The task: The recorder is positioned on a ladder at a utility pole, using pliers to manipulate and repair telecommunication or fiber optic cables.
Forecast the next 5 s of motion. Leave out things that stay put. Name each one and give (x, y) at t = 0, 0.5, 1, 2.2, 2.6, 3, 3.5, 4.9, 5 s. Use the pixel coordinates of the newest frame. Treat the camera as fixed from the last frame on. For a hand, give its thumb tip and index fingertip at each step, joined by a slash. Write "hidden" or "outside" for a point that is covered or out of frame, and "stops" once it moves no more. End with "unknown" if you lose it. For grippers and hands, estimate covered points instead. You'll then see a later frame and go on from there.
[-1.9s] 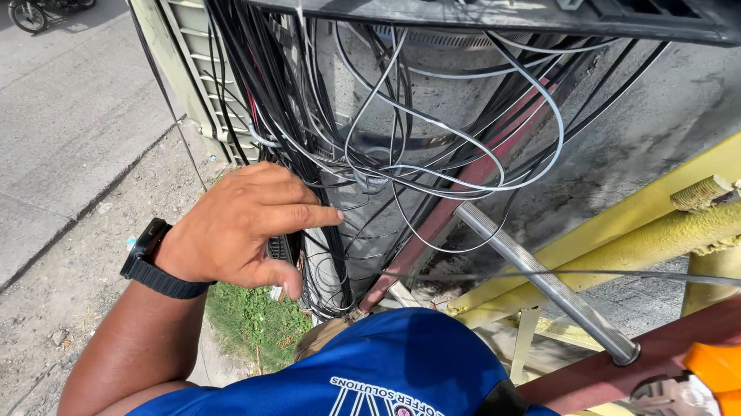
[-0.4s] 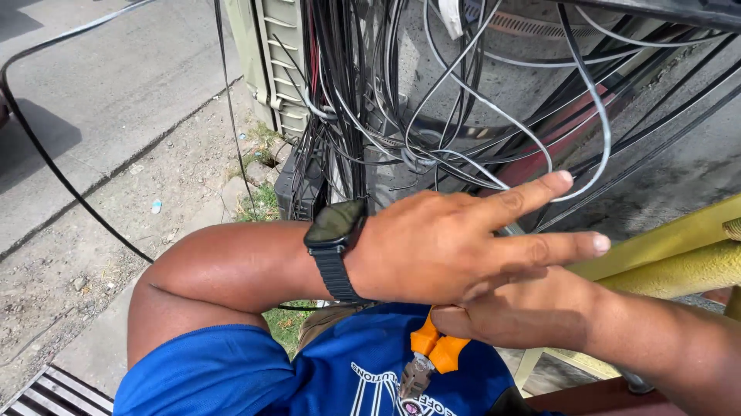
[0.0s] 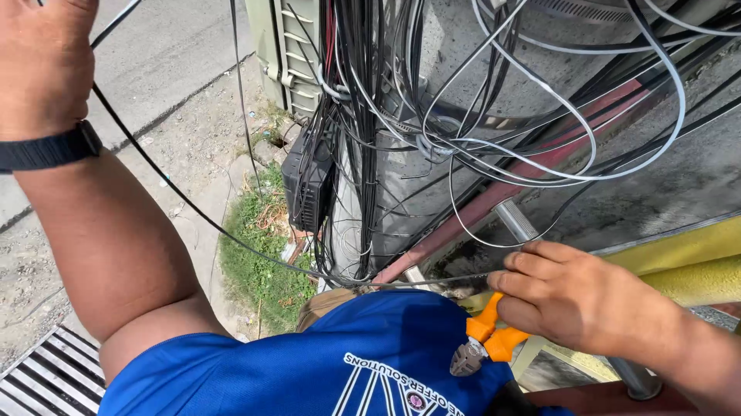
orange-handled cutting pliers: (487, 335) (555, 308) (535, 312) (501, 325) (490, 327) (484, 323) (460, 325) (517, 237) (508, 238)
black fiber optic drop cable: (249, 248) (446, 252) (445, 263) (431, 279) (434, 287) (420, 284) (274, 218) (501, 148) (503, 148)
left hand: (74, 23)/(67, 9) (358, 170)/(359, 143) (382, 150)/(404, 131) (392, 170)/(403, 165) (409, 171)/(397, 167) (410, 169)/(406, 165) (510, 281)/(538, 254) (510, 191)/(532, 171) (509, 199)/(530, 174)
right hand: (519, 322)/(511, 306) (601, 301)/(581, 278) (582, 302)/(566, 281) (545, 317)/(532, 298) (535, 312)/(523, 295) (526, 314)/(511, 297) (499, 297)/(482, 283) (476, 243)/(482, 226) (471, 241)/(476, 220)

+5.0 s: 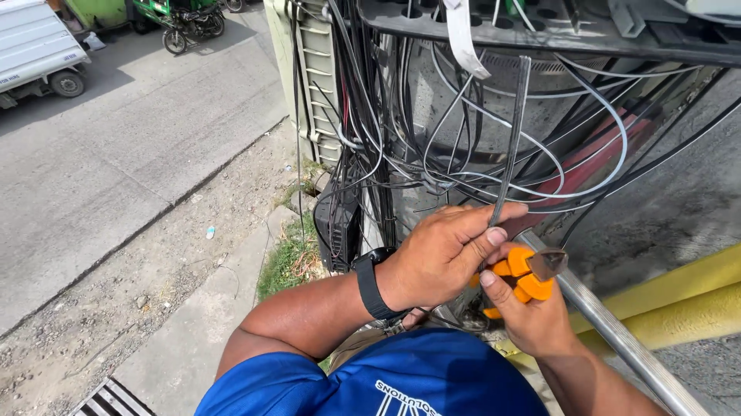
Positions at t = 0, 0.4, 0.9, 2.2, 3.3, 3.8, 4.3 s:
orange-handled cutting pliers: (523, 275) (508, 273) (500, 276) (518, 226) (521, 222) (532, 237) (532, 266)
black fiber optic drop cable: (504, 191) (469, 217) (498, 140) (505, 163) (510, 163) (513, 177) (503, 212)
left hand: (504, 234)/(525, 212) (490, 223)/(487, 180) (508, 187)/(503, 106) (449, 33)/(471, 14) (474, 26)/outside outside unknown
right hand: (487, 279)/(491, 259) (482, 275)/(479, 261) (475, 277)/(472, 263) (491, 222)/(495, 210) (493, 219)/(495, 208) (502, 238)/(500, 221) (505, 263)/(504, 251)

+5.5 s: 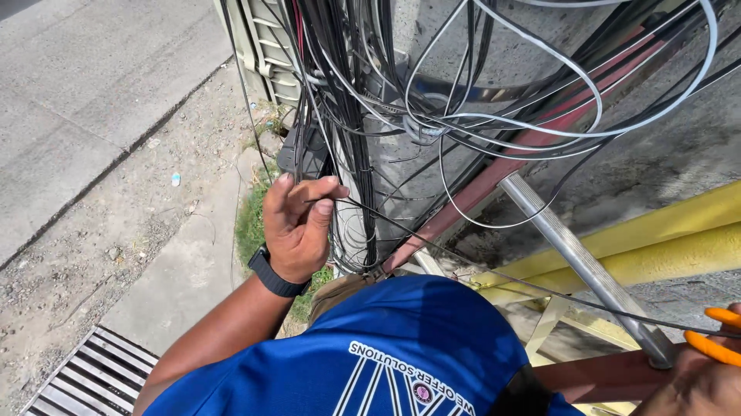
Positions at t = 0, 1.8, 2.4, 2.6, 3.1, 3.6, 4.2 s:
orange-handled cutting pliers: (718, 337) outside outside hidden hidden hidden hidden
black fiber optic drop cable: (486, 268) (566, 313) (423, 240) (421, 189) (417, 160) (420, 158) (403, 192)
left hand: (325, 196)/(306, 168) (359, 172)/(367, 167) (409, 215)/(409, 216) (410, 193)/(383, 196) (381, 161)/(391, 154) (409, 170)/(410, 136) (405, 143)/(410, 124)
right hand: outside/(732, 332) outside (443, 267)/(442, 232) (419, 211)/(413, 188) (420, 177)/(409, 163) (409, 169)/(404, 168) (411, 162)/(408, 162)

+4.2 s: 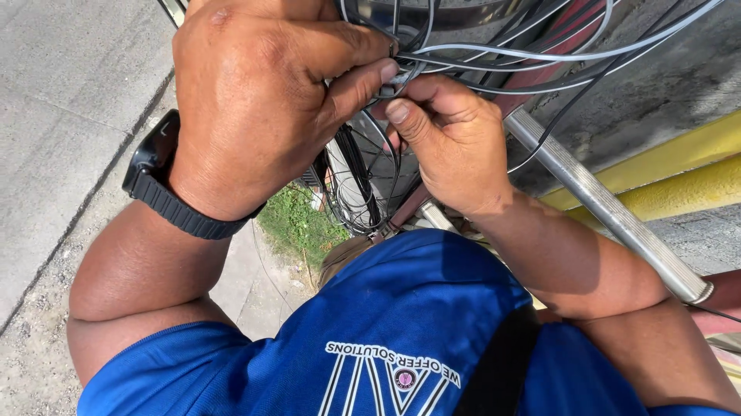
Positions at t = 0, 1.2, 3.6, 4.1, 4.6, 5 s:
black fiber optic drop cable: (388, 144) (402, 182) (684, 292) (648, 317) (681, 298) (607, 250)
left hand: (376, 84)/(377, 57) (382, 131)/(409, 110) (574, 232)/(650, 255) (541, 253)/(608, 272) (543, 251)/(576, 220) (545, 248)/(569, 233)
right hand: (395, 106)/(393, 106) (417, 175)/(400, 182) unknown

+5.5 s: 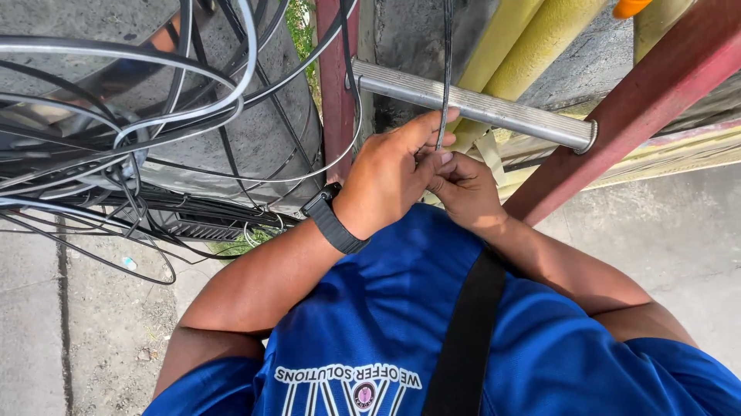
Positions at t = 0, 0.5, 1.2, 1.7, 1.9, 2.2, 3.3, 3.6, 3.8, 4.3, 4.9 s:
orange-handled cutting pliers: (631, 7) (631, 7) (631, 7) hidden hidden hidden (437, 161) (440, 164) (440, 174) (446, 191) (442, 165)
black fiber optic drop cable: (442, 129) (406, 102) (399, 158) (400, 180) (400, 181) (383, 171) (381, 170) (383, 169) (389, 174) (397, 182) (381, 174)
left hand: (446, 157)/(447, 102) (420, 117)/(426, 82) (395, 166)/(403, 154) (403, 179)/(415, 164) (404, 184)/(416, 168) (385, 182)/(399, 157) (381, 179)/(385, 155) (383, 179)/(387, 156) (382, 178)/(381, 167) (385, 185)/(391, 180) (372, 223)/(357, 220)
right hand: (427, 177)/(429, 175) (410, 195)/(411, 190) unknown

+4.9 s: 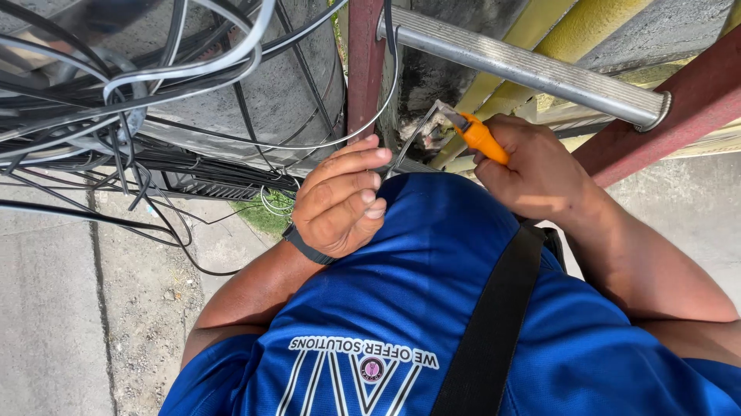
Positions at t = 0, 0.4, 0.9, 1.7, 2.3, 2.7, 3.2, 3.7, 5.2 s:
orange-handled cutting pliers: (477, 135) (515, 127) (507, 122) (458, 97) (484, 105) (485, 110) (446, 115) (445, 120) (464, 122)
black fiber optic drop cable: (411, 139) (321, 243) (394, 183) (501, 157) (397, 216) (341, 183) (385, 37) (441, 79) (287, 273)
left hand: (398, 193)/(382, 189) outside/(77, 415) (189, 411)/(205, 393) (451, 191)/(452, 122) (363, 288)/(355, 287) (368, 200)/(363, 197) (422, 59)/(436, 46) (418, 22)/(428, 39) outside
right hand: (479, 160)/(487, 150) (512, 150)/(505, 150) (494, 159)/(486, 145) (439, 129)/(428, 116) (467, 121)/(463, 122) (474, 114)/(469, 127) (429, 119)/(430, 124) (431, 148)/(433, 131) (450, 129)/(451, 125)

